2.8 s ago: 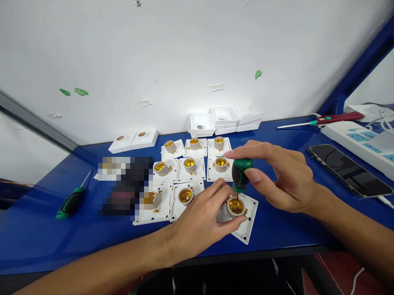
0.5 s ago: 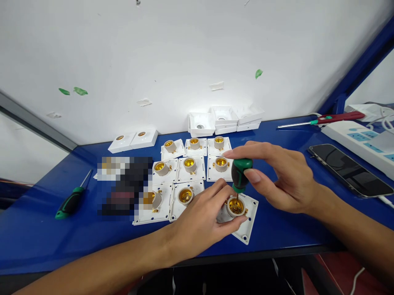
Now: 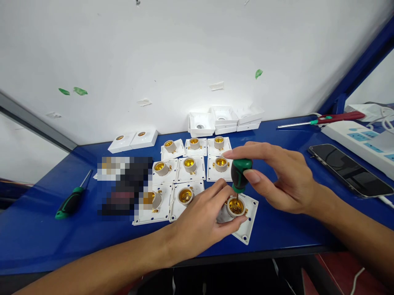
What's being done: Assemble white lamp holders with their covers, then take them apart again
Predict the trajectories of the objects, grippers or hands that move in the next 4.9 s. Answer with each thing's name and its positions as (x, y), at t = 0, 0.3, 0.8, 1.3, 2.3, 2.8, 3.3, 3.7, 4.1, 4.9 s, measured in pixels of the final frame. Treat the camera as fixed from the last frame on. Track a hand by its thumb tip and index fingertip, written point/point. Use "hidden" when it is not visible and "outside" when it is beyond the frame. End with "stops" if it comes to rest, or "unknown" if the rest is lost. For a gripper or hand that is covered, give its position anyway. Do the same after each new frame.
right hand: (244, 174)/(223, 163) (242, 176)/(222, 166) (239, 178)/(219, 165) (239, 177)/(219, 164) (239, 176)/(221, 163) (240, 177)/(223, 161) (240, 176)/(220, 163) (235, 186)/(229, 168) (239, 184)/(225, 168) (242, 188)/(230, 170)

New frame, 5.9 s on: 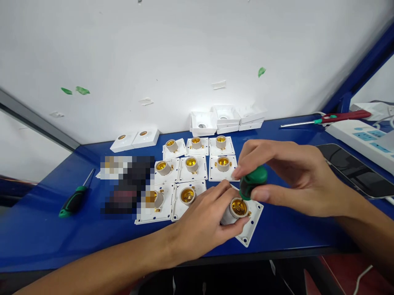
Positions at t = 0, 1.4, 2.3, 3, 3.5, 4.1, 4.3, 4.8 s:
green and black screwdriver: (251, 182) (253, 188) (247, 186) (245, 192) (252, 188) (252, 191) (249, 193) (247, 191)
right hand: (250, 202)/(237, 182) (248, 196)/(228, 185) (246, 193)/(225, 182) (240, 201)/(220, 189) (245, 199)/(230, 181) (250, 202)/(234, 182) (254, 202)/(231, 189) (255, 198)/(231, 183)

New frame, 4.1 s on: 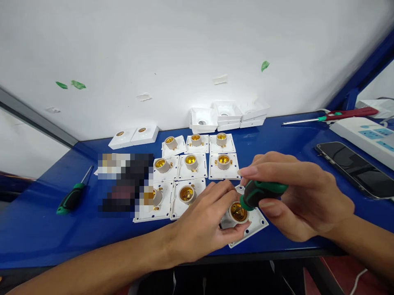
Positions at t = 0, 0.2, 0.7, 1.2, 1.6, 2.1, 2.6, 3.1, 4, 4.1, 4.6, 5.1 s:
green and black screwdriver: (256, 193) (252, 195) (250, 192) (248, 193) (247, 192) (244, 200) (244, 200) (242, 188) (246, 156) (246, 154) (241, 143) (239, 147)
white lamp holder with brass socket: (240, 219) (240, 219) (239, 219) (239, 219) (239, 219) (239, 220) (238, 222) (240, 220) (238, 211) stops
left hand: (248, 221)/(243, 209) (249, 222)/(245, 208) (247, 220)/(242, 209) (247, 221)/(244, 210) (247, 221)/(244, 210) (246, 223)/(247, 206) (247, 222)/(246, 213) (247, 221)/(251, 201) (243, 215)/(245, 202) stops
right hand: (253, 205)/(236, 183) (257, 205)/(233, 191) (258, 200)/(233, 184) (253, 201)/(231, 188) (254, 196)/(230, 189) (244, 206)/(220, 196) (246, 199)/(218, 196) (239, 196)/(218, 177) (237, 135)/(235, 138) (236, 135)/(234, 138) (236, 124)/(233, 126) (232, 130)/(230, 132)

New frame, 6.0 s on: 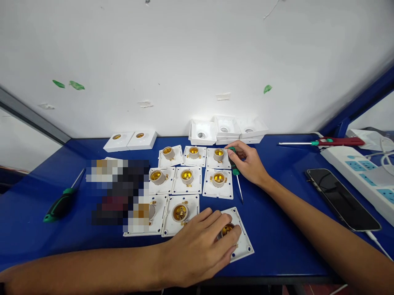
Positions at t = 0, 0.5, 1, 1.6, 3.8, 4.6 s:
green and black screwdriver: (235, 167) (238, 169) (239, 174) (238, 173) (252, 175) (252, 175)
white lamp holder with brass socket: (231, 235) (228, 223) stops
left hand: (233, 244)/(239, 233) (220, 232)/(235, 217) (205, 186)/(203, 174) (172, 151)/(168, 149) (171, 152)/(170, 143) (173, 155)/(171, 144)
right hand: (227, 151)/(225, 152) (228, 151)/(227, 153) (227, 153)/(227, 155) (225, 153)/(226, 155) (221, 156)/(223, 138) (218, 161)/(219, 138)

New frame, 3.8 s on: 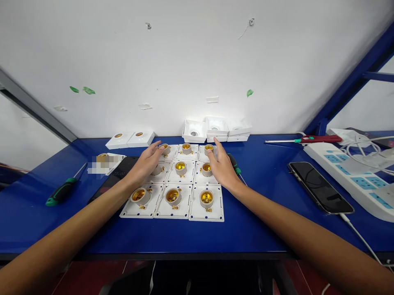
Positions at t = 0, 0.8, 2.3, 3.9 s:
right hand: (208, 150)/(211, 136) (206, 154)/(207, 135) (208, 159)/(206, 138) (202, 160)/(199, 146)

